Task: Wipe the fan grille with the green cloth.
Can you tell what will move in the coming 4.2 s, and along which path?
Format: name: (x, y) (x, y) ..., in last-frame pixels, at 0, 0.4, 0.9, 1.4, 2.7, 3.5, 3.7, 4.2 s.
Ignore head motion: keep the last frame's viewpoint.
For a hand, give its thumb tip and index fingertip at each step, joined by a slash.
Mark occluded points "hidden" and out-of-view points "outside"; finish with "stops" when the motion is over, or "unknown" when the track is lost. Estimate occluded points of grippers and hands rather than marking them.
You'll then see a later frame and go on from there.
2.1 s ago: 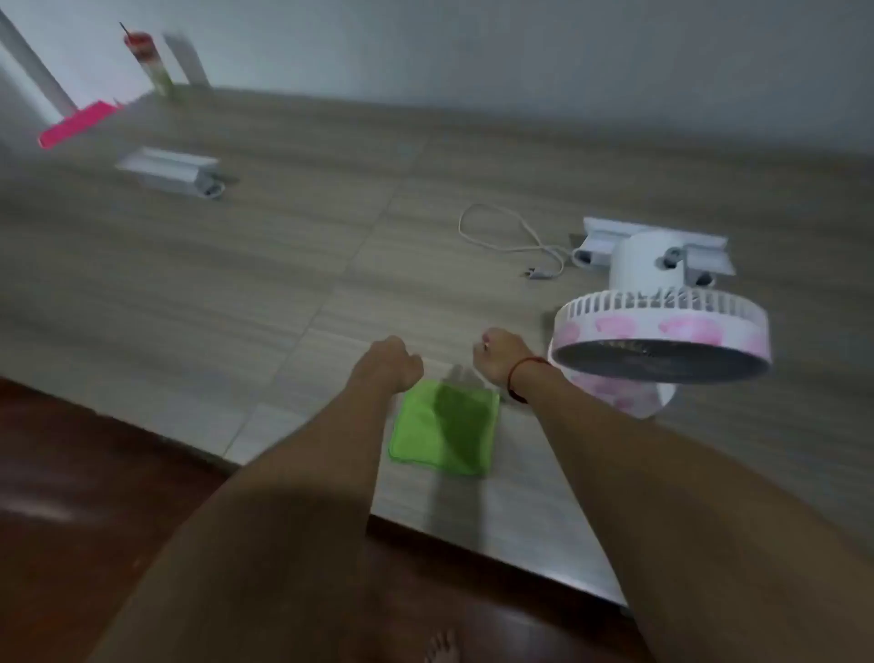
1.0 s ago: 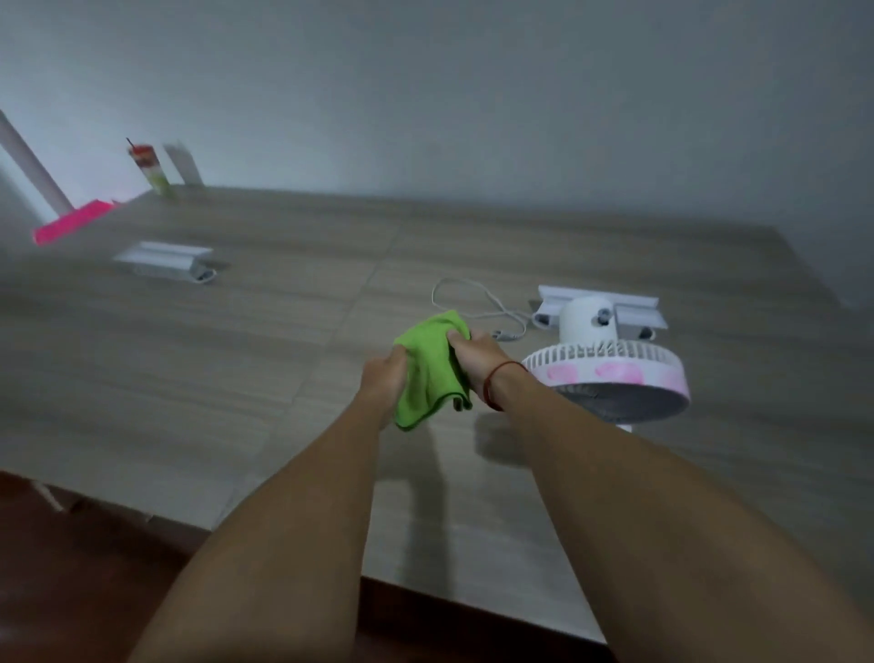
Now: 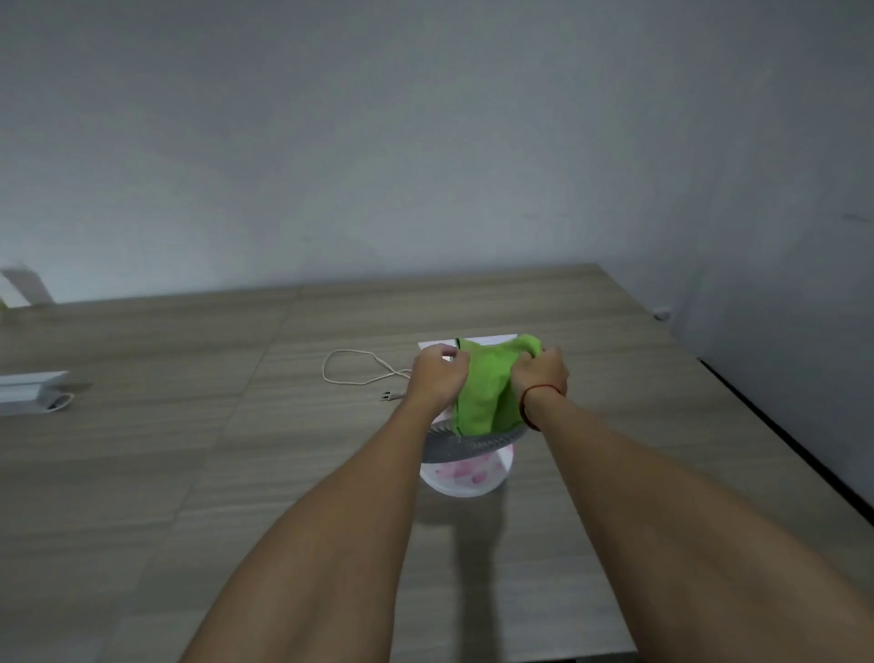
green cloth: (489, 385) (473, 398) (494, 379) (467, 384) (488, 391) (479, 380) (453, 390) (454, 381)
white desk fan: (467, 435) (454, 420) (454, 404) (450, 404) (460, 407) (465, 418) (462, 412) (474, 407)
left hand: (463, 352)/(465, 359) (430, 374)/(426, 390) (423, 364)/(426, 383) (426, 361)/(430, 384) (477, 366)/(453, 367) (448, 361)/(433, 369) (422, 380)/(396, 377) (475, 379)/(442, 351)
right hand: (529, 356)/(539, 353) (464, 378)/(489, 352) (525, 374)/(512, 382) (474, 361)/(478, 350) (499, 378)/(510, 381) (490, 358)/(485, 350) (501, 359)/(495, 355) (484, 369)/(476, 372)

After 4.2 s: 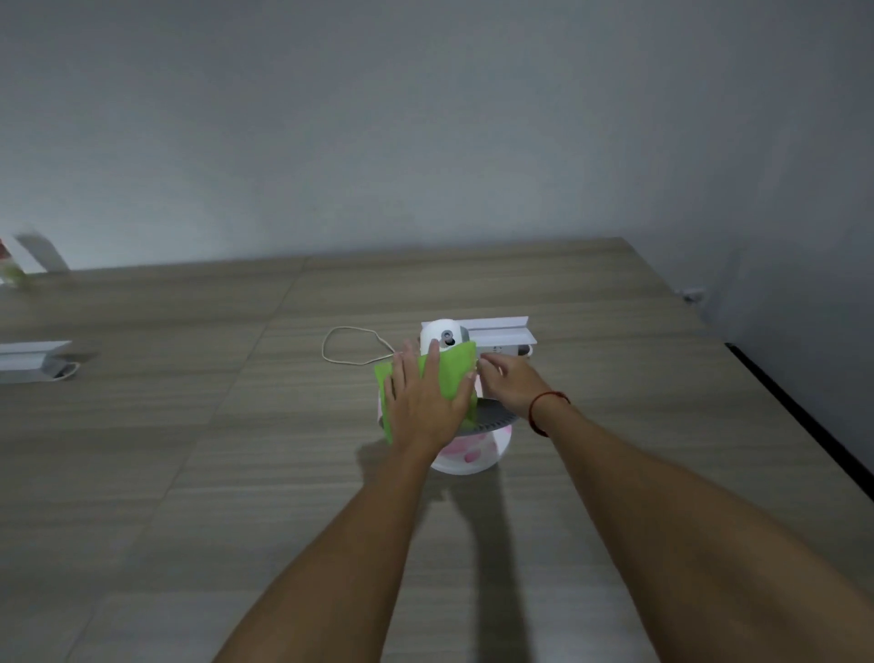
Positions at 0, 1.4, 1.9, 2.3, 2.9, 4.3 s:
green cloth: (440, 379) (408, 384) (418, 387) (407, 401) (414, 375) (439, 354)
white desk fan: (467, 403) (459, 386) (460, 386) (453, 379) (453, 372) (473, 363)
left hand: (468, 373)/(434, 339) (419, 368)/(402, 343) (450, 378)/(442, 344) (380, 368)/(396, 374) (390, 345)/(400, 353) (465, 342)/(459, 314)
right hand: (480, 362)/(473, 363) (476, 347)/(475, 364) (472, 351)/(472, 370) (482, 349)/(480, 375) (482, 343)/(482, 365) (495, 297)/(476, 333)

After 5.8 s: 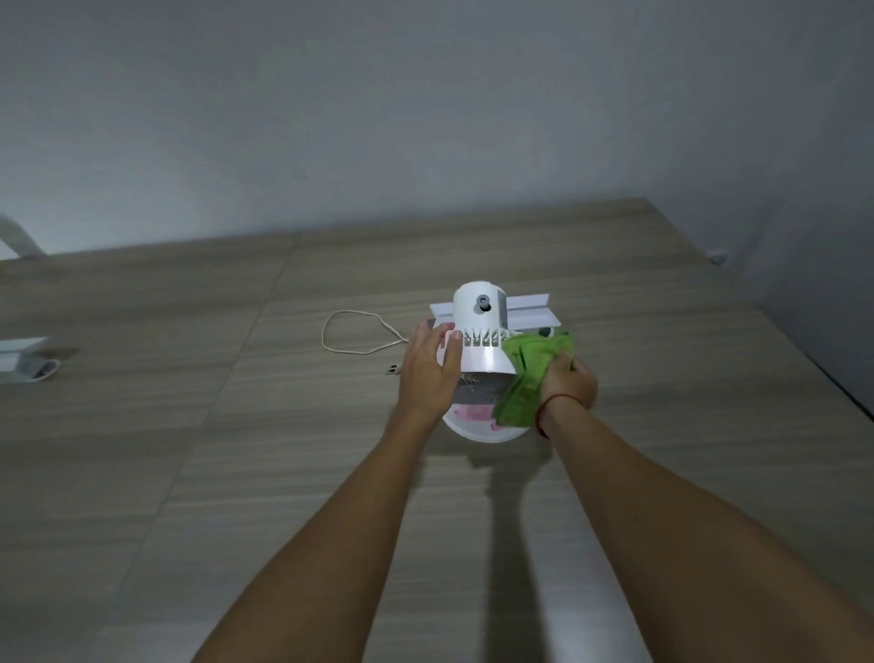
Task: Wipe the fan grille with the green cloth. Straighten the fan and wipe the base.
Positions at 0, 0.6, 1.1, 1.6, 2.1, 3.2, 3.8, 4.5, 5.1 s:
green cloth: (530, 375) (536, 370) (539, 380) (538, 389) (516, 332) (505, 351) (487, 377) (483, 460) (474, 515)
left hand: (454, 335)/(453, 325) (447, 330)/(454, 333) (442, 329)/(449, 332) (448, 330)/(433, 307) (452, 322)/(438, 300) (473, 318)/(455, 322) (457, 342)/(458, 364) (451, 432)/(455, 433) (456, 515)/(441, 478)
right hand: (565, 354)/(551, 358) (551, 331)/(533, 337) (554, 338)/(543, 343) (548, 345)/(537, 353) (533, 303)/(516, 302) (525, 325)/(539, 344) (502, 344)/(518, 370) (502, 425)/(505, 422) (486, 510)/(494, 473)

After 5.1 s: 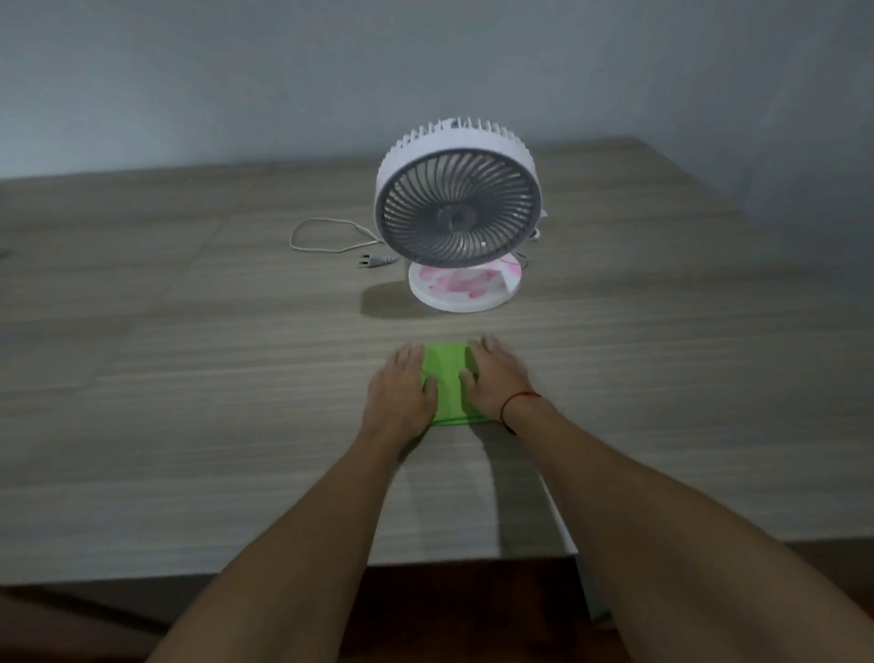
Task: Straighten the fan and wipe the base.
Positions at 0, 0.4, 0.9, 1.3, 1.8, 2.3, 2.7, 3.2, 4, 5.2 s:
green cloth: (449, 381) (453, 427) (458, 458) (465, 459) (465, 459) (465, 459) (465, 459) (465, 459) (460, 453) (522, 362)
white desk fan: (459, 219) (459, 219) (459, 219) (459, 219) (459, 206) (460, 198) (452, 214) (449, 259) (457, 303) (452, 281)
left hand: (429, 375)/(414, 343) (434, 427)/(425, 392) (410, 403)/(410, 435) (420, 344)/(403, 336) (436, 286)/(410, 279) (441, 285)/(408, 266) (432, 302)/(396, 281) (431, 355)/(393, 327) (431, 422)/(414, 416) (451, 403)/(397, 355)
right hand: (463, 371)/(473, 341) (467, 423)/(472, 388) (465, 397)/(485, 368) (501, 331)/(508, 333) (506, 283)/(524, 272) (502, 277)/(516, 270) (494, 290)/(508, 285) (500, 341)/(516, 332) (475, 430)/(495, 426) (516, 344)/(515, 351)

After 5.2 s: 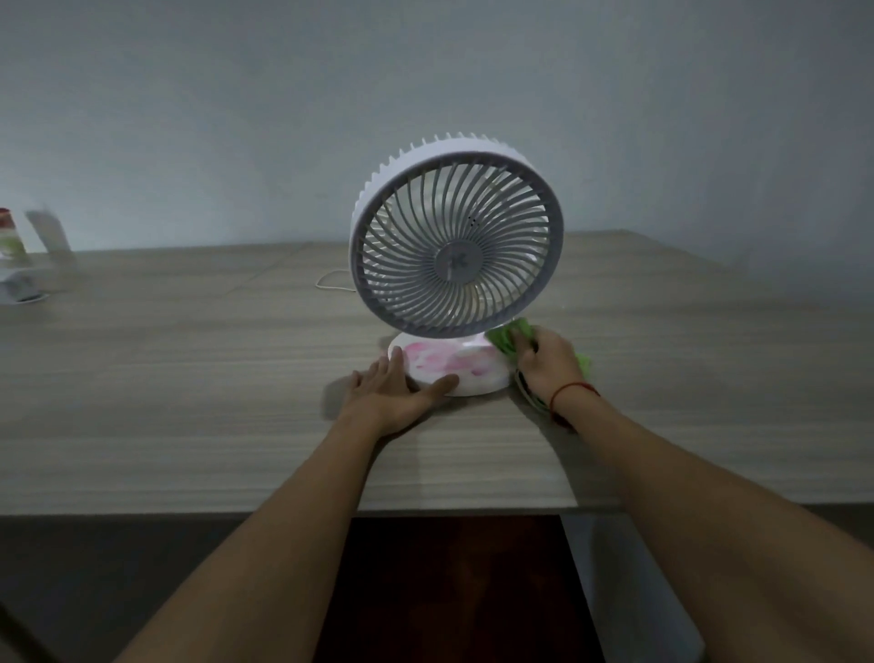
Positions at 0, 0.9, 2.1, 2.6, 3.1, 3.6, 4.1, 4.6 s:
green cloth: (526, 350) (517, 362) (506, 356) (543, 342) (513, 353) (515, 354) (494, 362) (494, 352)
right hand: (519, 328)/(518, 345) (501, 349)/(511, 337) (481, 346)/(487, 347) (541, 330)/(539, 336) (484, 349)/(485, 366) (506, 330)/(508, 351) (482, 369)/(483, 375) (472, 355)/(479, 340)

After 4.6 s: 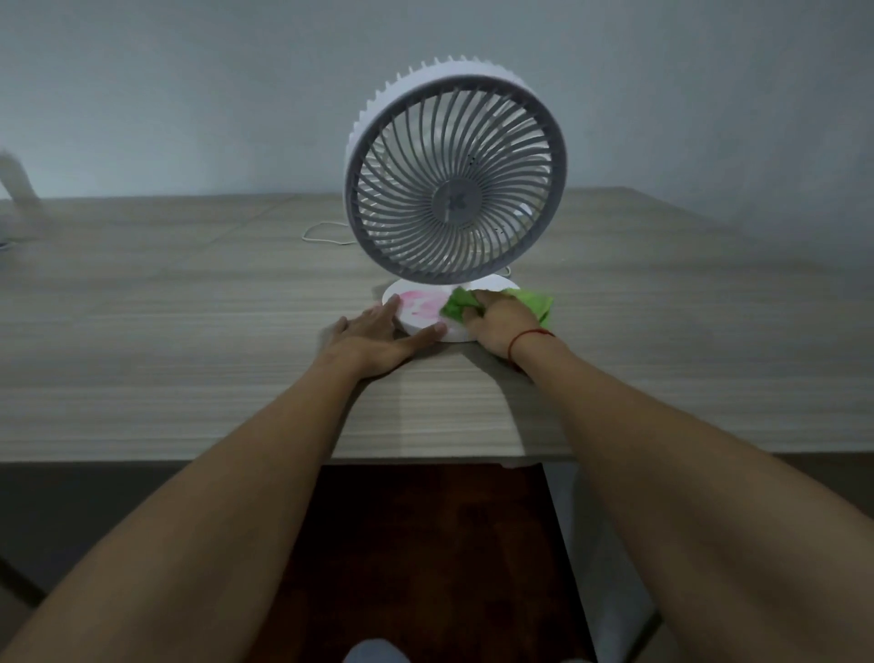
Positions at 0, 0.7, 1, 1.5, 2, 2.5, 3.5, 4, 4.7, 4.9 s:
green cloth: (485, 306) (474, 310) (476, 339) (482, 336) (473, 340) (459, 341) (404, 319) (402, 321) (413, 330) (382, 323)
left hand: (443, 327)/(398, 294) (438, 323)/(398, 296) (389, 297)/(393, 317) (450, 322)/(431, 337) (438, 319)/(439, 328) (451, 331)/(455, 313) (442, 309)/(435, 305) (431, 297)/(427, 306) (442, 316)/(435, 301) (406, 297)/(392, 289)
right hand: (463, 309)/(470, 294) (452, 314)/(454, 314) (503, 301)/(489, 296) (509, 318)/(515, 326) (495, 316)/(502, 313) (507, 324)/(493, 302) (491, 316)/(493, 313) (490, 316)/(499, 307) (483, 320)/(497, 300) (476, 325)/(497, 305)

